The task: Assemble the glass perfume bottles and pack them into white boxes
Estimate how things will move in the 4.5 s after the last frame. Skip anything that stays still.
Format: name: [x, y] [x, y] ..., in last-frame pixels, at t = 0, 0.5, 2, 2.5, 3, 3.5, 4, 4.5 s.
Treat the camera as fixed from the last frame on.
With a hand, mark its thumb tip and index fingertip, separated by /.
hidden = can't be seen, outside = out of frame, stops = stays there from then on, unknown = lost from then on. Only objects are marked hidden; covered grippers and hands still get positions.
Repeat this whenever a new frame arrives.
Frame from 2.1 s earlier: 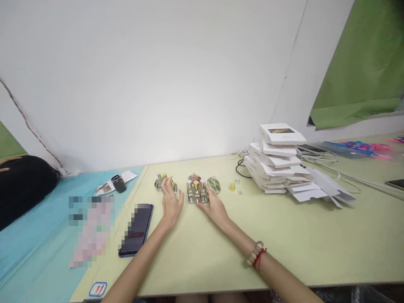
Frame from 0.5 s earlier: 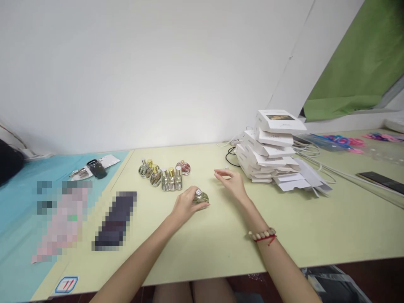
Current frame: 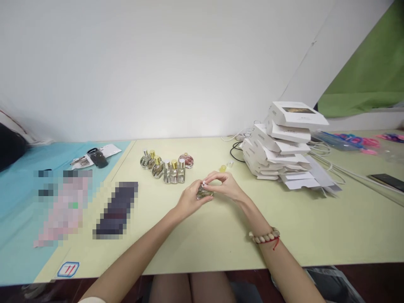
green round glass perfume bottle: [203, 192] [204, 191] [205, 192] [204, 193] [213, 172] [197, 169] [185, 172] [186, 170]
gold bottle cap: [223, 168] [223, 168] [205, 184] [205, 183] [214, 162] [200, 160] [185, 163] [185, 163]
small gold spray nozzle: [204, 183] hidden hidden hidden [189, 182] [192, 184] [195, 186] [197, 180]
left hand: [213, 198]/[208, 188] [212, 198]/[208, 185] [213, 197]/[207, 185] [194, 202]/[194, 181] [183, 174]/[176, 159] [174, 171]/[166, 155] [177, 174]/[182, 166] [186, 176]/[183, 165]
right hand: [206, 188]/[205, 185] [207, 186]/[201, 183] [204, 188]/[202, 184] [208, 199]/[200, 182] [212, 175]/[215, 167] [203, 171]/[202, 162] [189, 188]/[191, 180] [198, 180]/[198, 180]

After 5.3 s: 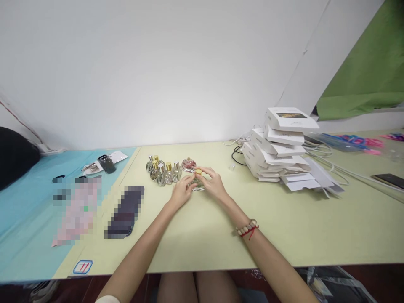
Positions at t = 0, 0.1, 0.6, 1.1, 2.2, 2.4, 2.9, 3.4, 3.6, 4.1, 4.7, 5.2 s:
gold bottle cap: [198, 173] [198, 172] [201, 168] [220, 173] hidden hidden [216, 171] stops
small silver spray nozzle: hidden hidden hidden [205, 167] [202, 170] [202, 176] [200, 180] [201, 180] [198, 181] [198, 182] [199, 181] hidden
silver bottle cap: [232, 168] [232, 168] [232, 168] [232, 168] [232, 168] [232, 168] [232, 168] [232, 168] [230, 169] [227, 171] [225, 163] [204, 175]
left hand: [196, 185]/[197, 175] [196, 185]/[197, 174] [196, 185]/[198, 174] [195, 186]/[197, 175] [200, 187]/[200, 180] [200, 187]/[201, 181] [200, 187]/[201, 179] [200, 187]/[201, 180] [198, 188]/[198, 181] [200, 190]/[198, 180] [201, 188]/[199, 175] [204, 183]/[204, 179]
right hand: [199, 176]/[195, 169] [198, 176]/[195, 168] [201, 170]/[199, 161] [215, 175]/[213, 172] [205, 172]/[201, 168] [205, 177]/[200, 174] [203, 181]/[198, 178] [209, 173]/[204, 168] [222, 165]/[218, 162] [227, 171]/[225, 169] [223, 164]/[228, 158] [205, 174]/[201, 166]

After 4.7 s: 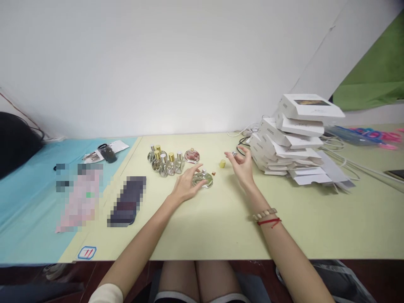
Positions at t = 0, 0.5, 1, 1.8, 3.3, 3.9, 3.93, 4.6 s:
green round glass perfume bottle: [204, 179] [205, 179] [202, 179] [186, 167] stops
pink round glass perfume bottle: [193, 156] [193, 156] [193, 156] [193, 156] [202, 172] [203, 177] stops
small gold spray nozzle: [213, 173] hidden hidden hidden [211, 169] [207, 160] [206, 161] [202, 167]
silver bottle cap: [231, 155] [209, 167] [202, 170] [186, 159] stops
left hand: [205, 180]/[203, 166] [208, 175]/[208, 170] [208, 184]/[192, 161] [191, 170]/[183, 156] [200, 179]/[200, 168] stops
right hand: [229, 155]/[234, 149] [210, 166]/[206, 157] [201, 173]/[199, 167] [213, 165]/[210, 161] [212, 171]/[209, 170] [209, 162]/[207, 158] [208, 163]/[207, 159] [204, 169]/[201, 166]

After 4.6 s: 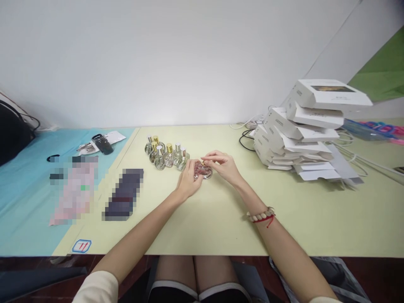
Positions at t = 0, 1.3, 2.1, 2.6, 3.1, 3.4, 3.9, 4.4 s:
pink round glass perfume bottle: [203, 171] [203, 171] [204, 171] [204, 171] [203, 171] [202, 171] [203, 166] [195, 162]
gold bottle cap: hidden hidden [225, 156] [221, 148] [204, 161] [204, 162] [205, 156] [194, 152]
left hand: [200, 175]/[201, 164] [200, 174]/[201, 163] [204, 169]/[202, 157] [206, 163]/[205, 158] [208, 175]/[195, 154] [185, 161]/[175, 147] [180, 159]/[160, 141] [185, 161]/[164, 146]
right hand: [205, 163]/[202, 159] [202, 164]/[203, 150] [221, 158]/[223, 151] [224, 146]/[222, 138] [205, 162]/[201, 156] [201, 168]/[199, 157] [202, 172]/[204, 159] [240, 132]/[240, 118]

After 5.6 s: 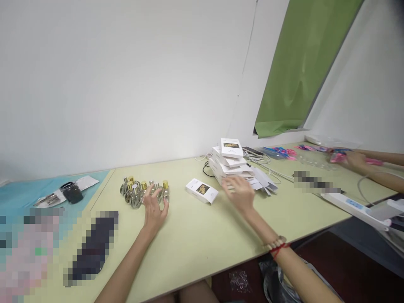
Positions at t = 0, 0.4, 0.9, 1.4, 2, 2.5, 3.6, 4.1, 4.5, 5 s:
white printed perfume box: [202, 190] [202, 190] [202, 190] [202, 190] [202, 190] [202, 190] [202, 190] [202, 190] [206, 191] [186, 202]
white cardboard box insert: [263, 178] [260, 175] [242, 175] [172, 194] [175, 206] [176, 207] [174, 206] [185, 194] [207, 173] [207, 170]
left hand: [165, 200]/[162, 190] [170, 205]/[172, 196] [182, 211]/[184, 203] [160, 191]/[160, 186] [162, 192]/[169, 189] [170, 196]/[168, 184] [162, 187]/[166, 188] [176, 181]/[186, 186] [206, 203]/[205, 184] [189, 207]/[191, 199]
right hand: [226, 184]/[223, 180] [262, 175]/[263, 177] [245, 187]/[245, 185] [173, 188]/[173, 178] [177, 190]/[176, 191] [178, 188]/[179, 181] [183, 185]/[174, 180] [177, 201]/[188, 179] [192, 179]/[207, 170] [199, 174]/[205, 167]

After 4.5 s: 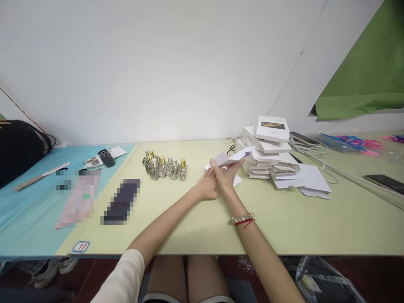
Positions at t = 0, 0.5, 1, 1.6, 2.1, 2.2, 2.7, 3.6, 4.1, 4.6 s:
white printed perfume box: [227, 177] [204, 184] [198, 192] [198, 193] [198, 189] [200, 192] [196, 189] [192, 180] [195, 180] [196, 181]
white cardboard box insert: [232, 157] [232, 153] [217, 160] [220, 161] [224, 155] [223, 151] [204, 151] [198, 161] [196, 165] [193, 168]
left hand: [226, 189]/[228, 169] [206, 189]/[209, 182] [189, 169]/[189, 178] [195, 188]/[182, 160] [190, 173]/[188, 168] [198, 181]/[192, 172] [198, 187]/[192, 176] [191, 175]/[184, 162] [188, 175]/[187, 163] [191, 181]/[189, 170]
right hand: [213, 161]/[233, 154] [222, 157]/[231, 150] [202, 165]/[212, 160] [202, 165]/[224, 159] [226, 156]/[229, 150] [226, 155]/[226, 148] [208, 159]/[211, 152] [202, 165]/[203, 162] [203, 166]/[206, 153] [203, 165]/[204, 166]

